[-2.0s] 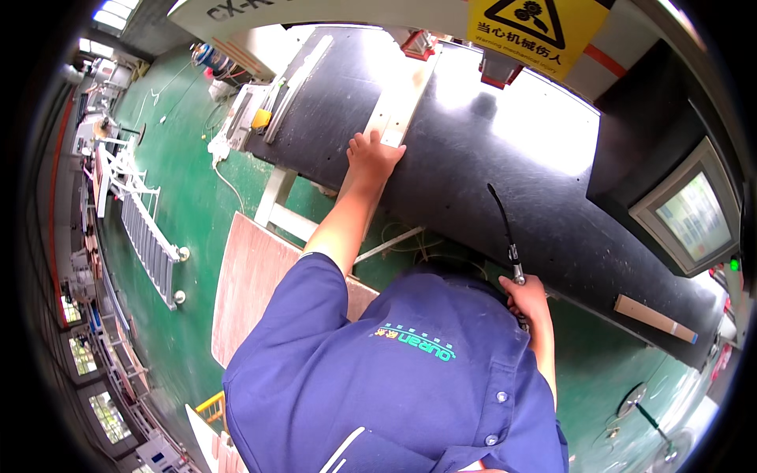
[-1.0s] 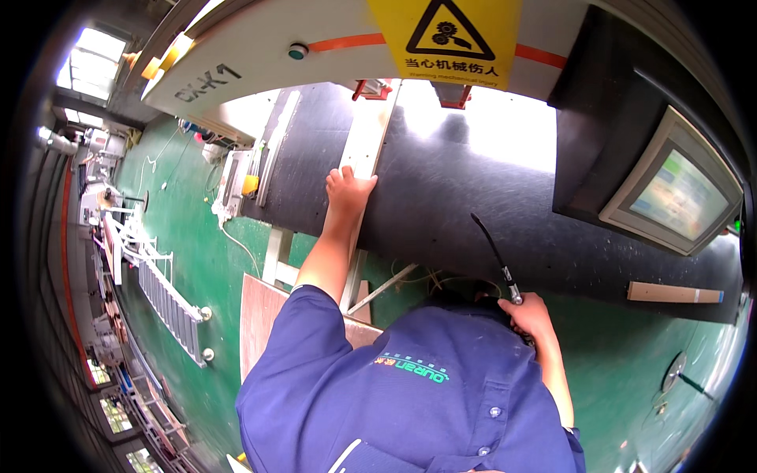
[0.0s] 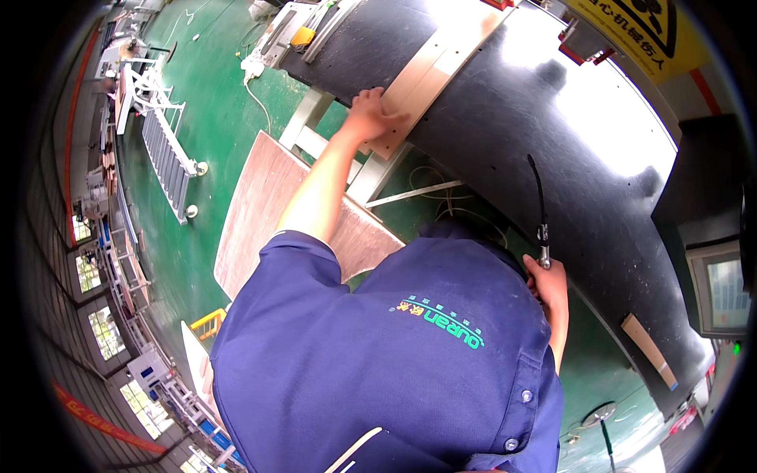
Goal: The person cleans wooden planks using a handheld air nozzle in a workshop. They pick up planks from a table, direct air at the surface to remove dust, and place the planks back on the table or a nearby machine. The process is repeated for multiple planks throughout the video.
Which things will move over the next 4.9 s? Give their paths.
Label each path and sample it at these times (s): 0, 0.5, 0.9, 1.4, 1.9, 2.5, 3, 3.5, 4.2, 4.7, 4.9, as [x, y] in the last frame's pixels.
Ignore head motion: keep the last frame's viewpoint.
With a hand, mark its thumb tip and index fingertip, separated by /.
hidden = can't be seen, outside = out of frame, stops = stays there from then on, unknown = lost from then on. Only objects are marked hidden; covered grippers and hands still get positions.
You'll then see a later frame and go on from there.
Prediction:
air blow gun with black nozzle: [543, 234] [538, 229] [537, 228] [539, 226] [539, 227] [540, 223] stops
left hand: [405, 117]/[378, 89] [417, 117]/[388, 86] [427, 109]/[399, 78] [432, 103]/[419, 71] stops

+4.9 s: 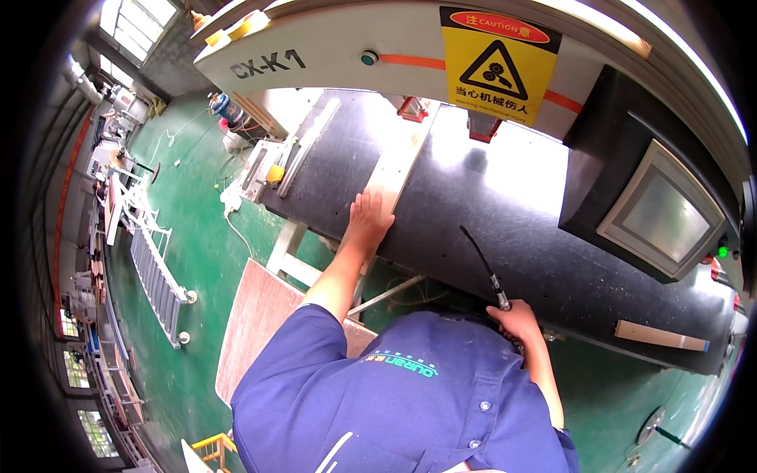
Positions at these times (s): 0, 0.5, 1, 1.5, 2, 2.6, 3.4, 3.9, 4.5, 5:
air blow gun with black nozzle: [494, 283] [498, 283] [505, 283] [507, 285] [500, 279] [499, 278] [499, 277] [499, 278] [500, 277] [510, 281]
left hand: [391, 217]/[376, 191] [390, 100]/[363, 65] [377, 101]/[360, 69] [394, 200]/[381, 176] stops
right hand: [490, 310]/[501, 322] [493, 309]/[504, 322] [498, 310]/[507, 323] [500, 311]/[510, 325] [495, 303]/[507, 317] [494, 303]/[505, 314] [495, 302]/[504, 315] [495, 302]/[505, 316] [498, 301]/[506, 317] [504, 305]/[508, 320]

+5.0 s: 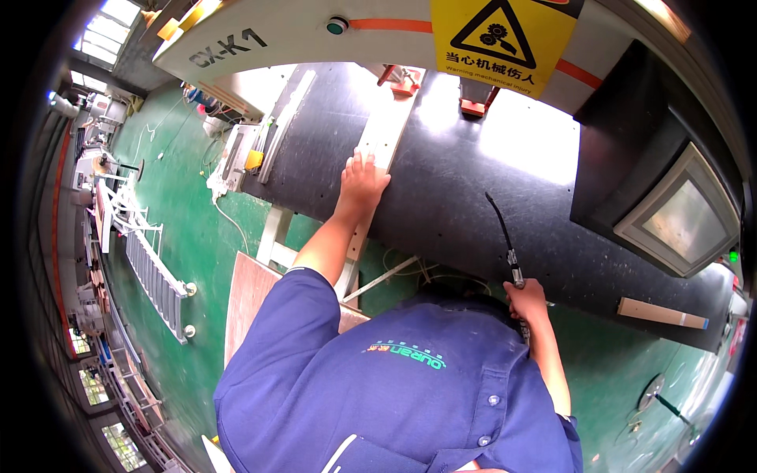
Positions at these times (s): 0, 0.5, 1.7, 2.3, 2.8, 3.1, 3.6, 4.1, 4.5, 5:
air blow gun with black nozzle: [512, 258] [506, 257] [528, 318] [524, 358] [516, 311] [483, 306] [379, 428] outside outside outside
pair of drilled wooden planks: [375, 155] [376, 158] [416, 197] [420, 209] [406, 316] [389, 380] outside outside outside outside
left hand: [386, 178]/[369, 153] [384, 178]/[369, 153] [415, 226]/[396, 195] [412, 251]/[375, 211] [397, 357]/[392, 324] [430, 434]/[403, 404] [431, 471]/[401, 463] outside outside outside
right hand: [506, 283]/[511, 299] [503, 283]/[506, 297] [522, 342]/[528, 352] [517, 382]/[524, 384] [515, 336]/[527, 339] [488, 329]/[501, 329] [402, 431]/[413, 426] outside outside outside

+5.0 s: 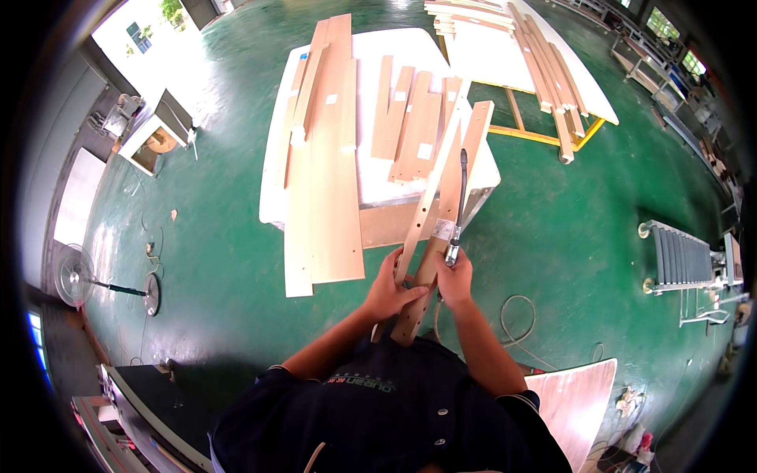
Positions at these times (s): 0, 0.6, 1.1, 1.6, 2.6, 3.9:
air blow gun with black nozzle: [455, 235] [467, 188] [498, 159] [477, 221] [529, 171] [558, 239]
pair of drilled wooden planks: [439, 207] [466, 143] [493, 141] [493, 190] [504, 147] [395, 115]
left hand: [423, 290]/[402, 248] [433, 233]/[423, 196] [431, 243]/[426, 209] [439, 249]/[437, 218] [447, 226]/[450, 207] [406, 127]/[397, 129]
right hand: [436, 254]/[441, 256] [445, 197]/[455, 190] [469, 174]/[474, 164] [451, 220]/[463, 196] [502, 176]/[512, 169] [530, 240]/[534, 239]

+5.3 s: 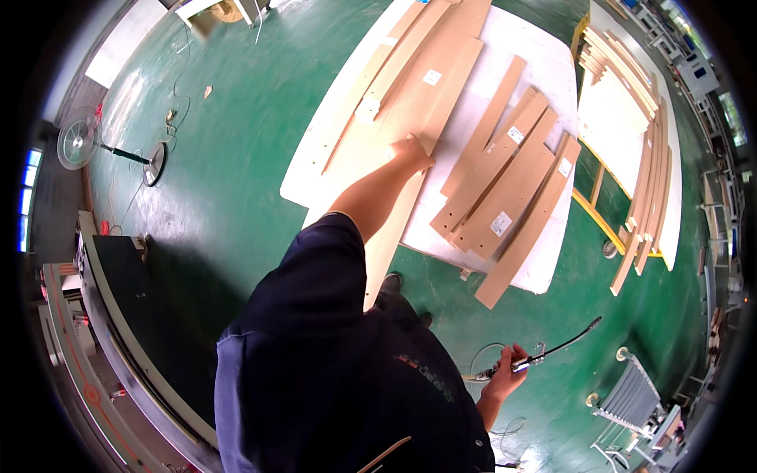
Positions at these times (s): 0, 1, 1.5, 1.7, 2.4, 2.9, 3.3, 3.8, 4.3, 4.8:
air blow gun with black nozzle: [536, 358] [536, 357] [528, 369] [524, 379] [520, 374] [515, 365] [497, 389] [468, 422] [410, 467] outside
pair of thin wooden planks: [431, 106] [415, 102] [419, 113] [424, 111] [397, 145] [367, 192] [365, 232] [367, 269] [494, 370] outside
left hand: [428, 159]/[409, 140] [378, 173]/[369, 155] [432, 162]/[398, 131] [435, 156]/[404, 125] [405, 191]/[376, 159] [380, 234]/[347, 201] [365, 237]/[369, 232] [357, 265]/[369, 263] [420, 335]/[443, 322] outside/[414, 470]
right hand: [507, 349]/[513, 347] [505, 348]/[514, 345] [498, 357]/[508, 354] [494, 368]/[503, 365] [488, 364]/[497, 361] [481, 359]/[490, 354] [469, 377]/[477, 373] [446, 409]/[455, 406] [405, 451]/[409, 453] outside

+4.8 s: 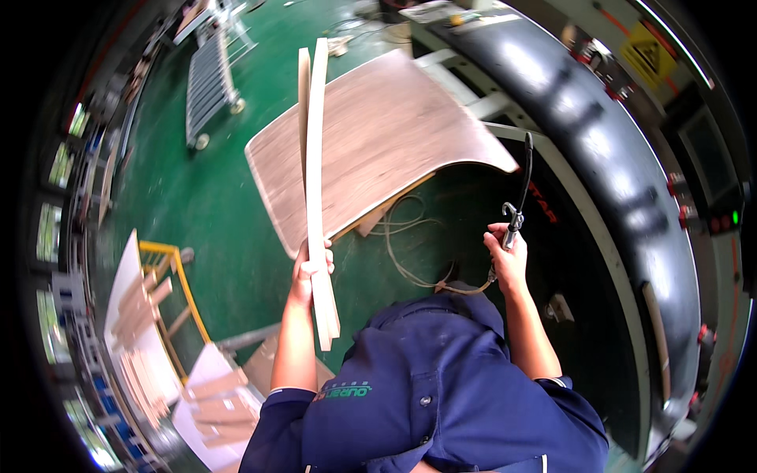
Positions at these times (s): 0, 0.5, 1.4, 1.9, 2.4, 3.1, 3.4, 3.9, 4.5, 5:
air blow gun with black nozzle: [516, 221] [585, 233] [569, 181] [574, 162] [571, 167] [575, 175] stops
pair of thin wooden planks: [312, 195] [464, 111] [519, 98] [521, 93] [519, 87] [527, 77] [527, 76] [527, 75] [525, 78] [520, 81]
left hand: [316, 262]/[324, 239] [448, 139]/[438, 130] [505, 123]/[492, 94] [506, 119]/[492, 93] [511, 111]/[495, 80] [522, 95]/[507, 68] [522, 94]/[508, 70] [524, 92]/[515, 67] [529, 96]/[524, 72] [532, 94]/[528, 71]
right hand: [487, 233]/[491, 227] [569, 235]/[566, 250] [555, 188]/[557, 199] [564, 172]/[566, 181] [564, 176]/[567, 185] [569, 182]/[571, 193] [571, 183]/[573, 192] [572, 180]/[574, 189] [566, 186]/[568, 194] [567, 186]/[571, 194]

